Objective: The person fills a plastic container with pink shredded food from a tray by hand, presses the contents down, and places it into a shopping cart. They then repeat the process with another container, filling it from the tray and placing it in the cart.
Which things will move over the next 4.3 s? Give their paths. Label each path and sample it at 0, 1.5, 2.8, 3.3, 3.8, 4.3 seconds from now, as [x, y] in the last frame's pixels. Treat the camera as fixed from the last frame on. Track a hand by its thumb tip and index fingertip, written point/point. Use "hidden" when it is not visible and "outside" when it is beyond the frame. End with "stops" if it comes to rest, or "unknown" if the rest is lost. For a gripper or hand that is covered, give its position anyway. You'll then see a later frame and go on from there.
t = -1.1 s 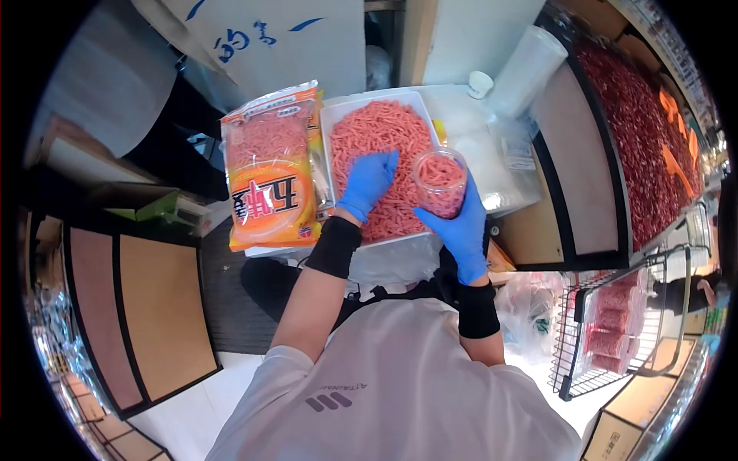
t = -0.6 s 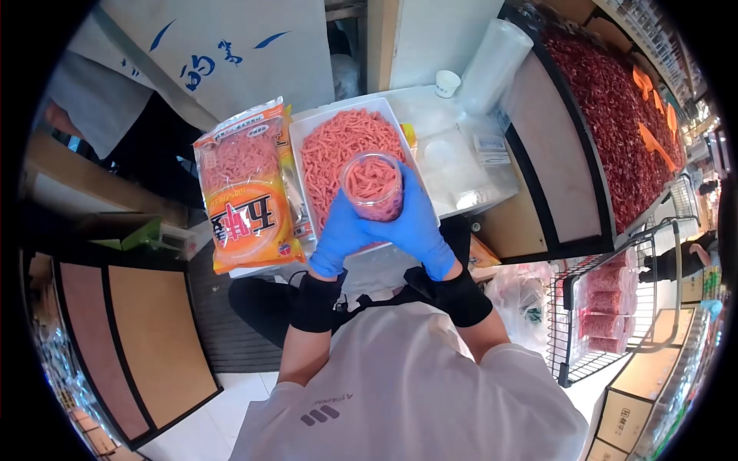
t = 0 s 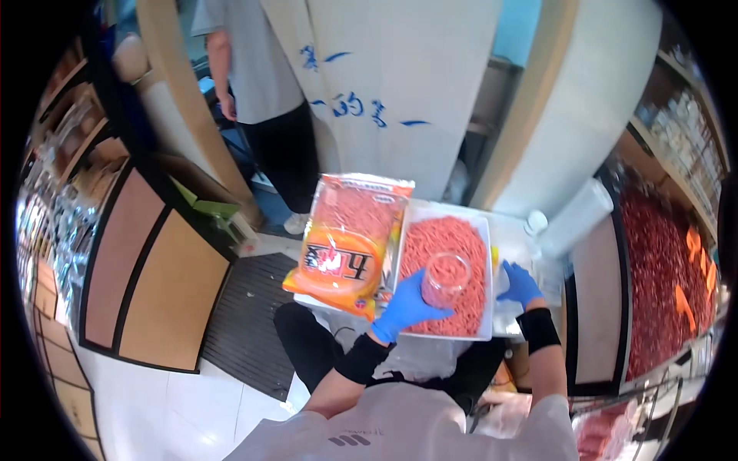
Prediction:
clear plastic jar of pink shredded food: [444, 281] [462, 304] [461, 305] [462, 304] [462, 277] [462, 285]
left hand: [452, 307]/[440, 268] [461, 326]/[460, 285] [461, 327]/[459, 285] [469, 325]/[465, 285] [454, 312]/[454, 283] [466, 310]/[462, 298]
right hand: [498, 297]/[506, 257] [486, 315]/[470, 272] [463, 311]/[465, 269] [463, 304]/[467, 263] [450, 301]/[465, 260] [464, 294]/[479, 262]

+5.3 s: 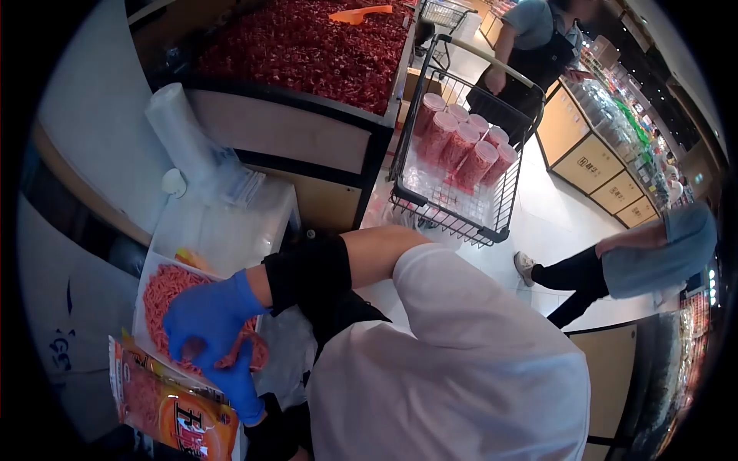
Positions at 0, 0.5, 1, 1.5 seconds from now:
clear plastic jar of pink shredded food: [198, 348] [271, 323] [449, 125] [423, 141]
left hand: [244, 341]/[207, 331] [297, 332]/[267, 296] [216, 335]/[203, 276] [240, 302]/[232, 273]
right hand: [202, 362]/[185, 355] [277, 332]/[245, 304] [451, 102]/[461, 90] [409, 113]/[421, 109]

